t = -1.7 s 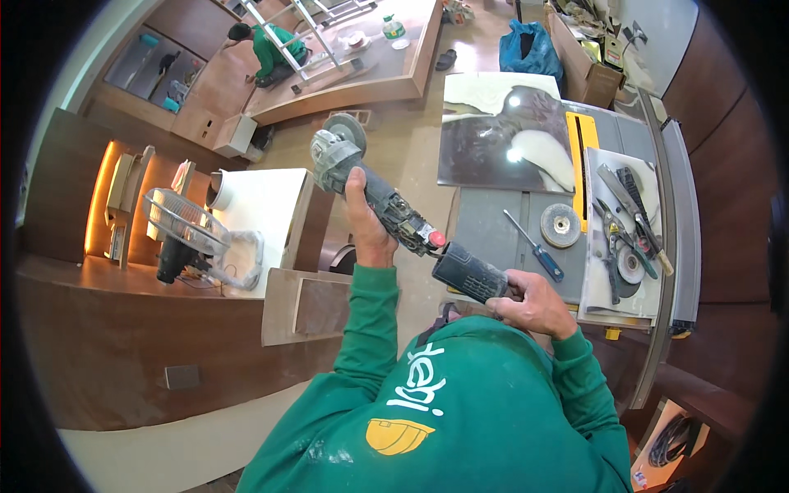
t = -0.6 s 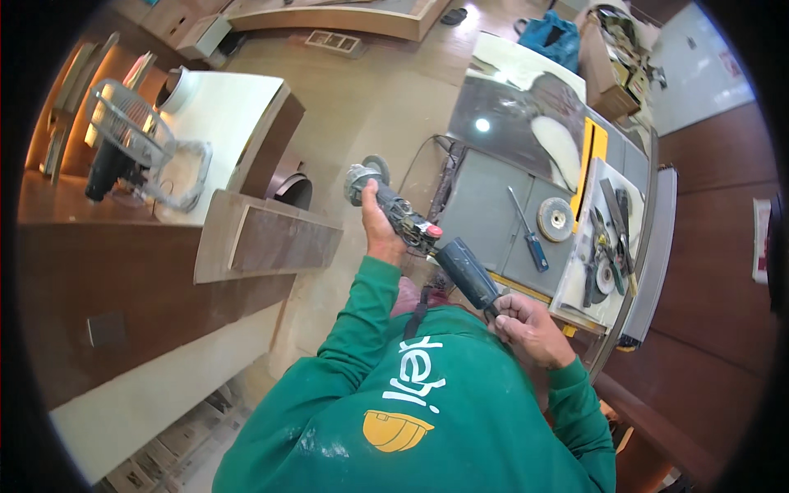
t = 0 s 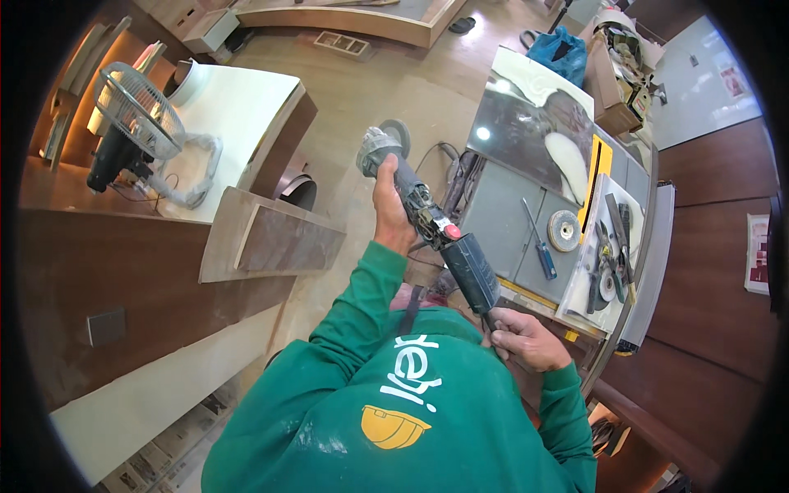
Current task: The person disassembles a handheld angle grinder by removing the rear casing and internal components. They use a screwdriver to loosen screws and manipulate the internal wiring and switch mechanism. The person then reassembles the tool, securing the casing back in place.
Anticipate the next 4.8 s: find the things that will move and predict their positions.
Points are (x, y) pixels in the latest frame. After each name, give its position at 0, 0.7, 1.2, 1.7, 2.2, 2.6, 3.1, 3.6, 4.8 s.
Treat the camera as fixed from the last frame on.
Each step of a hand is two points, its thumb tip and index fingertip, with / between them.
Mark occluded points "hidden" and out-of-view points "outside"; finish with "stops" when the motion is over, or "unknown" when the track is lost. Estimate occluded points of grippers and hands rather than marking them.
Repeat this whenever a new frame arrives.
angle grinder: (406, 180) (415, 157) (404, 153) (406, 147) (420, 147) (417, 151) (394, 155) (387, 181) (401, 197)
dark blue grinder rear casing: (471, 274) (466, 270) (459, 269) (454, 256) (452, 234) (444, 218) (424, 213) (413, 228) (421, 246)
left hand: (387, 154)/(404, 165) (394, 127)/(413, 140) (389, 124)/(405, 135) (397, 123)/(409, 130) (409, 130)/(428, 150) (402, 122)/(431, 150) (374, 128)/(400, 145) (363, 153)/(394, 169) (390, 180)/(423, 200)
right hand: (493, 337)/(483, 327) (491, 319)/(472, 310) (463, 308)/(478, 284) (452, 295)/(484, 276) (445, 275)/(475, 254) (445, 282)/(466, 242) (455, 290)/(440, 283) (446, 297)/(449, 283) (407, 264)/(430, 235)

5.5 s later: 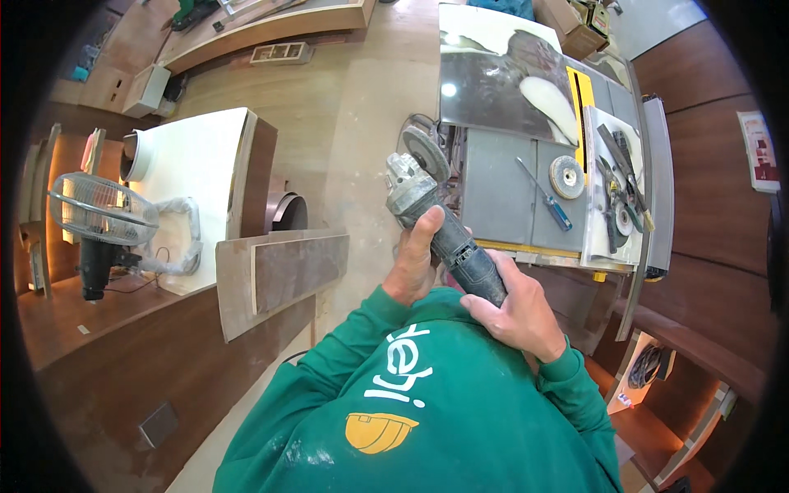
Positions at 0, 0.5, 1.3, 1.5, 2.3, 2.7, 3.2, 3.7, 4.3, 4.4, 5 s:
angle grinder: (439, 219) (441, 219) (428, 200) (427, 203) (407, 268) (399, 249) (383, 237) (389, 262) (404, 221) (403, 216) (380, 220)
dark blue grinder rear casing: (480, 276) (481, 278) (462, 256) (475, 257) (491, 314) (479, 287) (465, 275) (485, 292) (475, 288) (479, 283) (459, 278)
left hand: (432, 210)/(448, 214) (432, 205)/(452, 215) (428, 199)/(446, 205) (429, 209)/(447, 207) (324, 201)/(392, 199) (313, 190)/(379, 179) (308, 182)/(359, 176) (304, 222)/(375, 202) (286, 143)/(393, 138) (317, 138)/(390, 140) (273, 156)/(369, 124)
right hand: (468, 306)/(483, 253) (469, 302)/(487, 253) (450, 278)/(469, 235) (466, 285)/(472, 236) (492, 338)/(494, 285) (477, 302)/(481, 253) (455, 301)/(460, 236) (477, 314)/(494, 258) (458, 331)/(463, 270) (459, 322)/(464, 266) (442, 303)/(454, 248)

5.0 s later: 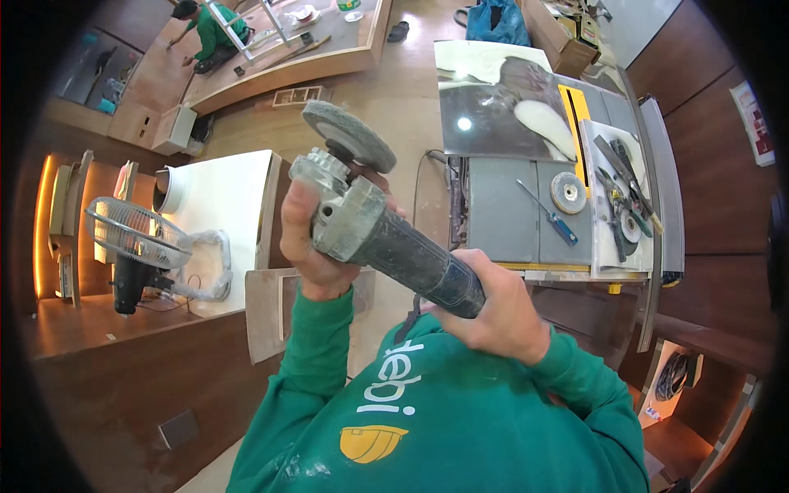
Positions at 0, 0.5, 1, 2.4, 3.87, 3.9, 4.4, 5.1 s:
angle grinder: (376, 234) (375, 232) (471, 259) (598, 286) (608, 310) (607, 313) (595, 314) (598, 292)
dark blue grinder rear casing: (455, 286) (477, 275) (531, 278) (660, 216) (665, 260) (665, 262) (656, 263) (650, 238)
left hand: (286, 184)/(361, 157) (298, 199)/(358, 186) (455, 228)/(484, 248) (599, 326)/(604, 274) (619, 340)/(617, 292) (620, 342)/(620, 293) (606, 340)/(608, 292) (612, 315)/(612, 270)
right hand: (440, 310)/(448, 259) (475, 321)/(466, 232) (538, 310)/(548, 265) (690, 226)/(628, 141) (657, 303)/(631, 220) (655, 310)/(634, 227) (644, 305)/(624, 227) (643, 277)/(615, 208)

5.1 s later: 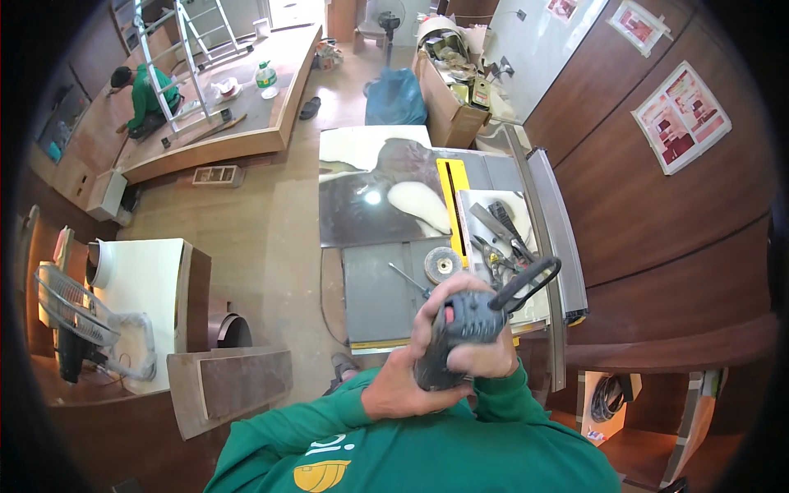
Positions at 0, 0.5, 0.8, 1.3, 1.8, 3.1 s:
angle grinder: (432, 373) (436, 375) (435, 370) (400, 345) (412, 357) (442, 363)
dark blue grinder rear casing: (466, 324) (470, 330) (464, 319) (378, 263) (393, 285) (438, 275)
left hand: (466, 386)/(463, 345) (469, 385)/(463, 346) (469, 376)/(454, 326) (366, 300)/(395, 295) (377, 246)/(405, 234) (442, 230)/(446, 200)
right hand: (450, 364)/(433, 300) (465, 373)/(432, 314) (449, 359)/(425, 297) (390, 363)/(393, 298) (388, 372)/(394, 321) (407, 382)/(410, 330)

